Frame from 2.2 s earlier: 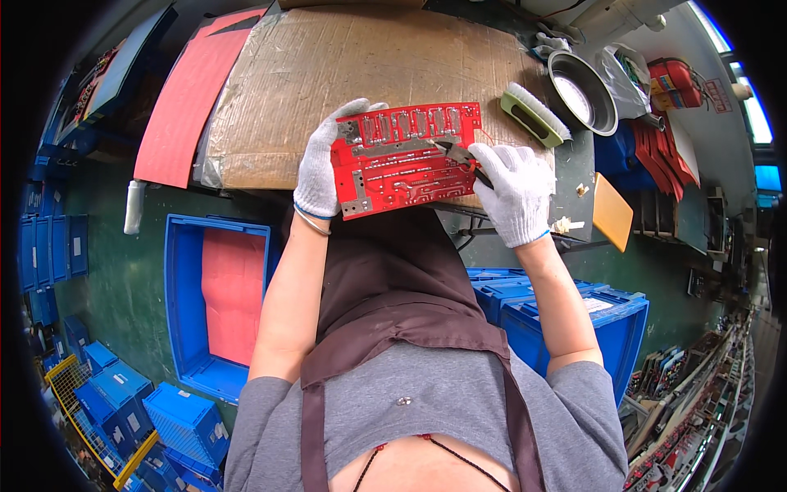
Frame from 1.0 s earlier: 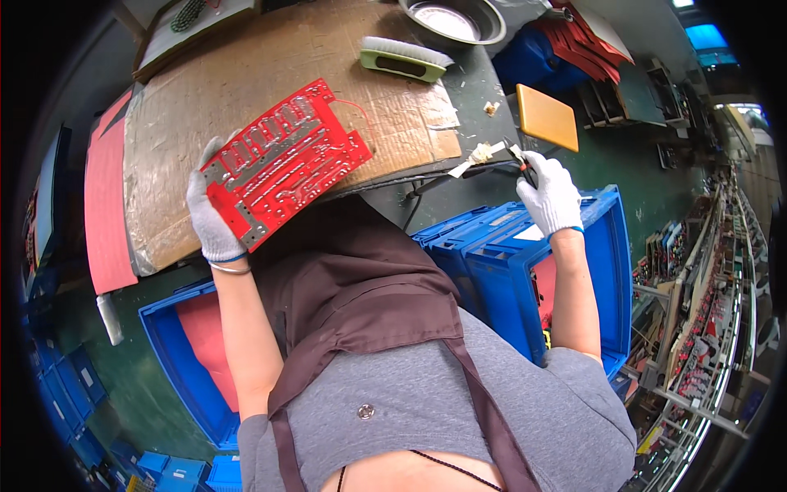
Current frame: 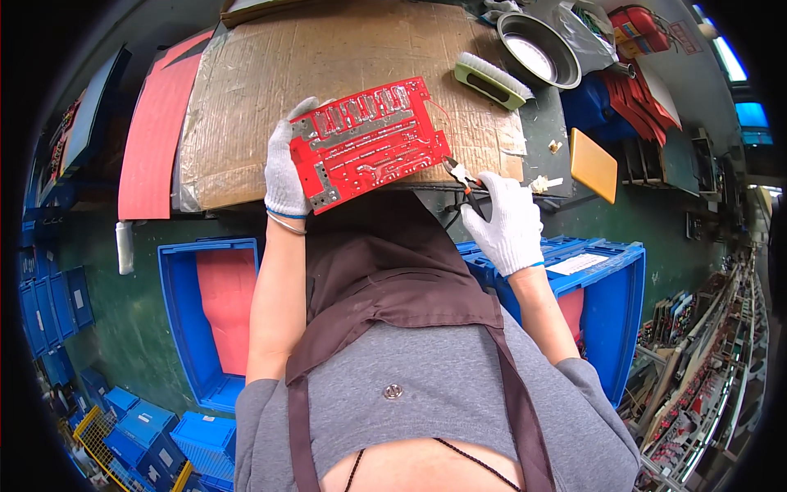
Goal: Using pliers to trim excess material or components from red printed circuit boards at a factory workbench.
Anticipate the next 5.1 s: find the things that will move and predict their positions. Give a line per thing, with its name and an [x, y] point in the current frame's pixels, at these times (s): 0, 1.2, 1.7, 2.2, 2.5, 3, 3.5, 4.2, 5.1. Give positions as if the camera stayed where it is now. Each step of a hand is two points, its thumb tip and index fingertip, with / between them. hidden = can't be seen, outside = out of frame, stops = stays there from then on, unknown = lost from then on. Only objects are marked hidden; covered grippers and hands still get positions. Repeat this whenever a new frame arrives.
cutting pliers with black and orange handles: [469, 186] [469, 186] [466, 184] [460, 181] [500, 168] [479, 145] [462, 149] [449, 145] [433, 140]
right hand: [466, 209]/[480, 178] [470, 209]/[485, 181] [464, 208]/[480, 186] [454, 202]/[473, 194] [488, 182]/[492, 186] [474, 164]/[488, 147] [459, 169]/[471, 144] [451, 172]/[464, 140] [439, 168]/[448, 131]

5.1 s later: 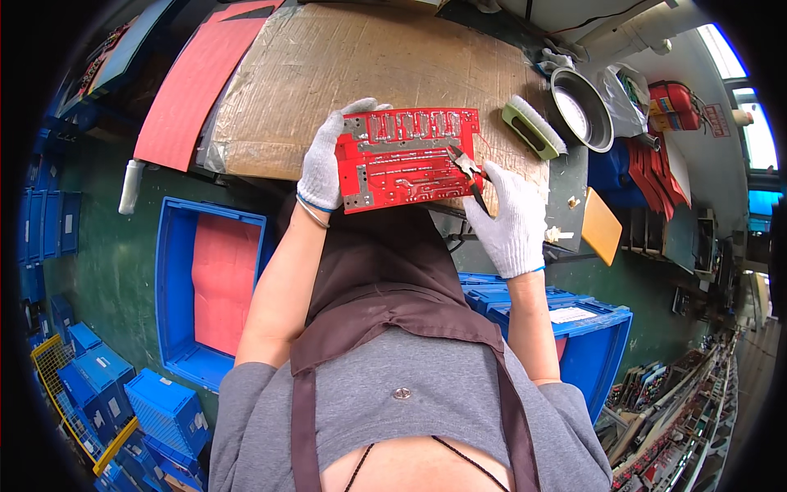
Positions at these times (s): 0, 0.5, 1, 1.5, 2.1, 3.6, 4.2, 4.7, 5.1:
red circuit board: [409, 159] [408, 155] [407, 154] [405, 157] [409, 148] [334, 31] [352, 12] stops
cutting pliers with black and orange handles: [471, 172] [503, 185] [506, 165] [446, 164] [518, 190] [517, 182] [516, 187] [624, 298] [568, 373]
left hand: [331, 111]/[368, 103] [334, 112]/[370, 103] [334, 110]/[372, 103] [331, 109]/[374, 104] [343, 106]/[365, 119] [280, 52]/[293, 40] [304, 16]/[310, 9] [245, 12]/[246, 8] outside
right hand: [470, 199]/[488, 168] [507, 183]/[504, 178] [494, 180]/[498, 163] [444, 197]/[460, 154] [502, 209]/[524, 182] [507, 199]/[523, 175] [509, 207]/[526, 179] [607, 305]/[626, 299] [551, 379]/[560, 377]

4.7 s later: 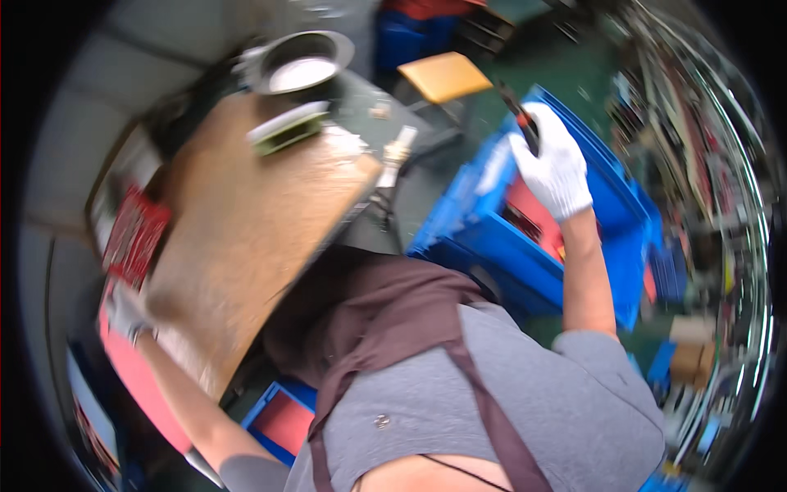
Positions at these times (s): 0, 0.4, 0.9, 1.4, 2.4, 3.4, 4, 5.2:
red circuit board: [519, 223] [519, 223] [527, 235] [586, 148] [231, 224] [233, 227] [239, 224] [258, 185]
cutting pliers with black and orange handles: [521, 118] [574, 202] [529, 217] [619, 137] [348, 187] [347, 160] [450, 160] [289, 150]
left hand: [111, 288]/[109, 284] [110, 259]/[112, 252] [112, 282]/[116, 271] [189, 251]/[207, 230] [209, 208]/[174, 217] [232, 202]/[190, 193] [226, 205]/[193, 188] [285, 178]/[213, 162]
right hand: [515, 141]/[524, 116] [567, 221]/[573, 211] [538, 231]/[533, 217] [617, 152]/[621, 131] [348, 206]/[334, 179] [353, 188]/[347, 182] [464, 174]/[455, 156] [311, 163]/[279, 130]

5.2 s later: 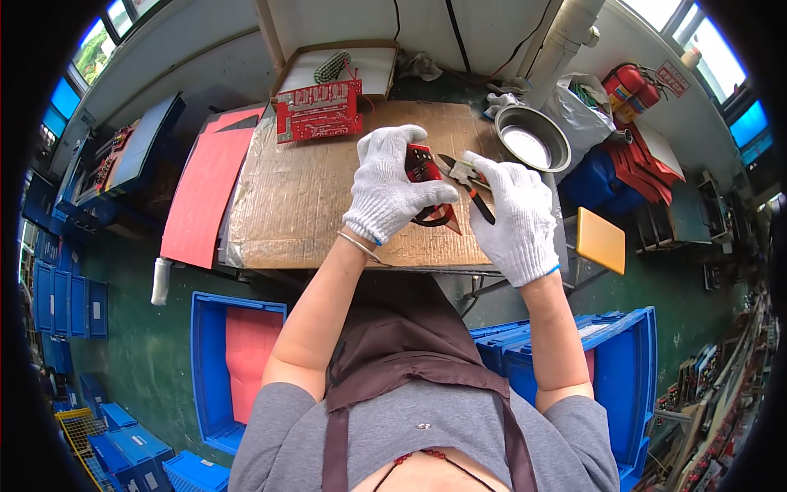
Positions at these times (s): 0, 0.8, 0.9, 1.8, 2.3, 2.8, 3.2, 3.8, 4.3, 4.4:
red circuit board: [429, 184] [413, 196] [412, 199] [386, 203] [380, 200] [391, 229] [392, 227] [367, 224] [338, 225] [339, 227]
cutting pliers with black and orange handles: [470, 184] [452, 202] [452, 205] [538, 294] [545, 281] [468, 270] [431, 268] [528, 268] [541, 292] [540, 293]
left hand: [448, 198]/[413, 139] [436, 212]/[404, 146] [434, 215]/[402, 148] [387, 202]/[360, 143] [381, 202]/[359, 145] [422, 273]/[382, 200] [431, 282]/[398, 209] [353, 251]/[315, 194] [271, 228]/[299, 217] [274, 229]/[298, 218]
right hand: [474, 206]/[477, 167] [445, 231]/[431, 210] [446, 235]/[432, 215] [541, 311]/[546, 289] [547, 298]/[551, 279] [472, 289]/[466, 253] [443, 286]/[434, 256] [518, 284]/[521, 266] [535, 308]/[542, 287] [532, 310]/[539, 288]

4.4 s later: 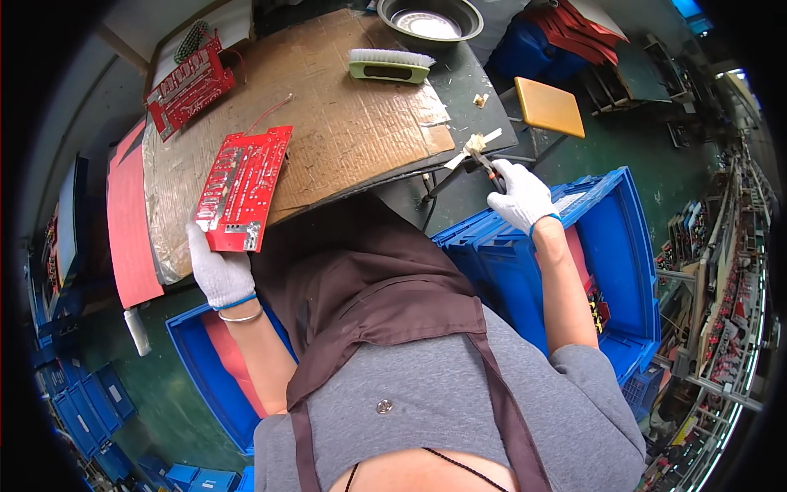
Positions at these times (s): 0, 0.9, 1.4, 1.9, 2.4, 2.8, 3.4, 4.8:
red circuit board: [245, 188] [307, 170] [307, 170] [307, 168] [308, 168] [309, 169] hidden [306, 171]
cutting pliers with black and orange handles: [494, 173] [329, 156] [332, 154] [332, 151] [332, 156] [484, 145] [514, 159] [357, 130]
left hand: [183, 227]/[203, 202] [229, 173]/[258, 149] [230, 173]/[258, 149] [231, 172]/[257, 149] [233, 171]/[260, 149] [226, 176]/[251, 152] unknown
right hand: [491, 195]/[492, 168] [349, 174]/[327, 139] [350, 171]/[330, 141] [348, 167]/[329, 141] [352, 169]/[328, 147] [482, 161]/[478, 135] [515, 173]/[515, 154] [378, 140]/[353, 119]

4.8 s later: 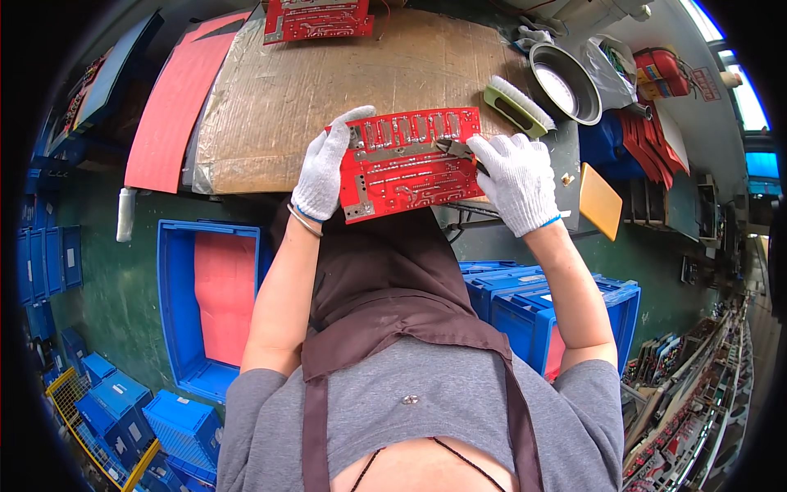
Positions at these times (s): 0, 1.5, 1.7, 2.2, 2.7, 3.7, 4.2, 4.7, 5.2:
cutting pliers with black and orange handles: [469, 154] [559, 242] [517, 202] [421, 142] [463, 117] [447, 177] [470, 170] [501, 172] [446, 158]
right hand: [480, 172]/[472, 142] [552, 252]/[558, 233] [509, 217]/[514, 188] [440, 154]/[420, 125] [448, 133]/[447, 124] [448, 216]/[463, 167] [469, 207]/[485, 166] [488, 207]/[509, 167] [470, 189]/[458, 140]

